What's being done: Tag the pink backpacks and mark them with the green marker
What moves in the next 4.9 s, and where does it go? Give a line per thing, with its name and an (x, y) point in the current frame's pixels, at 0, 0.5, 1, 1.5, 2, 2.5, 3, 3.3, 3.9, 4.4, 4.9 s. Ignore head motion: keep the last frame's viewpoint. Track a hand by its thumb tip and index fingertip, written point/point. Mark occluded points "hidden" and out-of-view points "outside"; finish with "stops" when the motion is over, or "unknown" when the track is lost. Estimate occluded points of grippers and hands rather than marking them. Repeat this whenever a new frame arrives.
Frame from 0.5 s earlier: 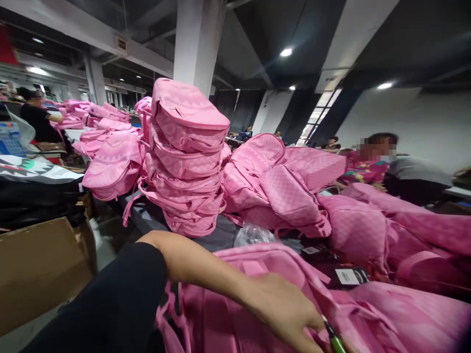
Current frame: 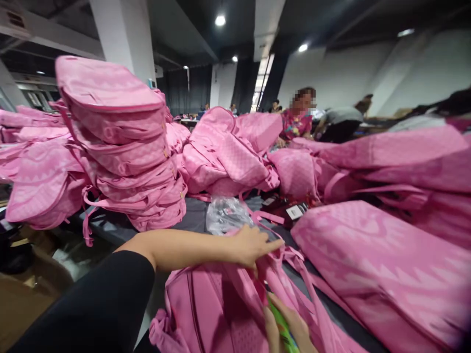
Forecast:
pink backpack: (232, 309) (264, 343) (255, 329) (257, 324) (250, 319) (251, 317) (255, 322) (260, 326) (260, 329) (248, 324) (244, 315)
green marker: (283, 329) (304, 331) (291, 309) (293, 308) (284, 300) (283, 299) (282, 301) (256, 285) (264, 292) (257, 282) (250, 276)
left hand: (258, 268)/(283, 240) (259, 287)/(297, 254) (264, 275)/(285, 245) (263, 270)/(279, 244) (265, 269)/(277, 244) (264, 266)/(276, 244) (252, 265)/(277, 244) (231, 260)/(266, 233) (232, 251)/(250, 225) stops
right hand: (267, 310)/(266, 295) (287, 314)/(290, 302) (279, 299)/(271, 290) (280, 298)/(275, 286) (273, 292)/(269, 283) (273, 290)/(269, 283) (271, 293)/(268, 285) (251, 280)/(248, 269) (253, 283)/(251, 270) (247, 273)/(246, 264) (243, 269)/(241, 261)

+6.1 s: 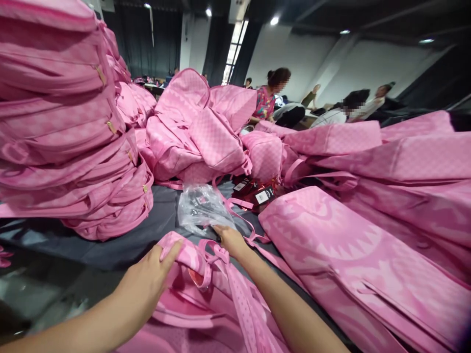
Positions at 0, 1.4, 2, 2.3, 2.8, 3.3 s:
pink backpack: (213, 309) outside outside outside outside outside
green marker: hidden outside outside (257, 345) (192, 300) (163, 285)
black card tag with pink logo: hidden (228, 320) (202, 340) (213, 302) hidden hidden
left hand: (157, 277)/(180, 244) (179, 270)/(197, 236) (191, 329)/(194, 336) (177, 324)/(171, 276) (164, 299)/(160, 262) (157, 294)/(155, 262)
right hand: (222, 238)/(211, 229) (250, 323)/(231, 326) (222, 340)/(209, 345) (232, 316)/(219, 308) (194, 299)/(194, 303) (159, 294)/(164, 287)

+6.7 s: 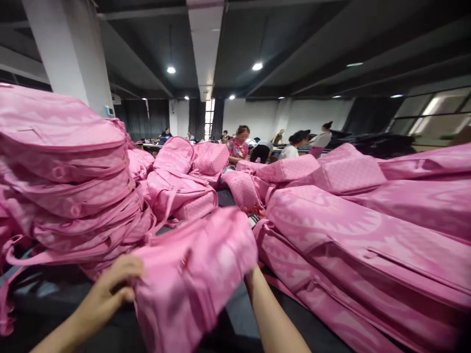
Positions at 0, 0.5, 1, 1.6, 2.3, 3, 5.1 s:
pink backpack: (195, 275) (203, 321) outside (207, 343) (194, 333) (195, 303) hidden
left hand: (134, 289)/(141, 278) (127, 311)/(138, 314) (169, 296)/(177, 266) (184, 263)/(178, 250) (251, 323)/(242, 302) (230, 305)/(222, 284) unknown

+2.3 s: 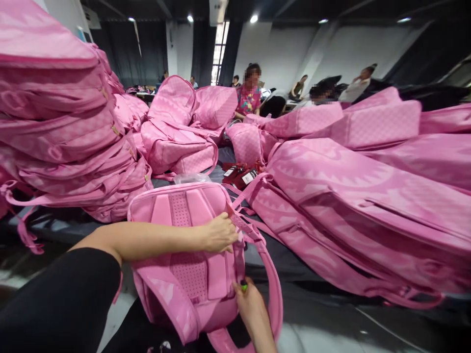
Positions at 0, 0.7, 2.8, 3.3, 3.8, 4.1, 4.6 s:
pink backpack: (188, 257) (188, 238) hidden (180, 227) (221, 308) (221, 291) (226, 282)
green marker: (244, 286) (252, 282) hidden hidden (265, 272) (263, 272) (244, 269)
left hand: (236, 251)/(231, 238) (219, 240)/(214, 225) unknown
right hand: (239, 283)/(241, 280) (259, 260)/(243, 261) unknown

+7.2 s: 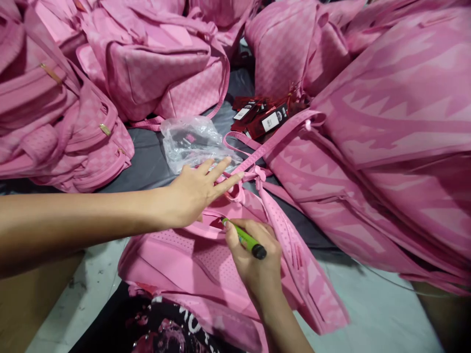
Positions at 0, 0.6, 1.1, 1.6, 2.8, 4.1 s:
pink backpack: (217, 265) (224, 271) (214, 259) (210, 258) (208, 215) (202, 292)
green marker: (245, 238) (245, 239) (217, 228) (212, 224) (217, 171) (294, 232)
left hand: (200, 209)/(241, 174) (190, 200)/(224, 166) (187, 196)/(219, 163) (185, 194)/(216, 163) (163, 213)/(194, 180) (207, 215)/(220, 195)
right hand: (229, 223)/(227, 224) (232, 227)/(229, 227) (201, 222)/(202, 214) (200, 215)/(201, 210) (225, 170)/(212, 166) (250, 218)/(241, 208)

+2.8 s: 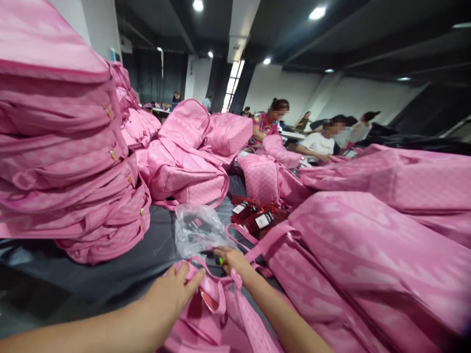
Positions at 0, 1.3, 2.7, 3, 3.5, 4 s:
pink backpack: (213, 319) outside outside outside outside outside
green marker: (220, 261) outside (209, 338) (212, 341) (197, 345) (205, 336)
left hand: (167, 305)/(202, 269) (223, 320)/(233, 299) (179, 338)/(188, 307) (178, 341)/(189, 312) (179, 329)/(180, 282) (174, 318)/(177, 276)
right hand: (227, 261)/(216, 253) (260, 331)/(252, 318) (221, 336)/(216, 348) (227, 343)/(214, 342) (210, 335)/(206, 332) (208, 343)/(211, 340)

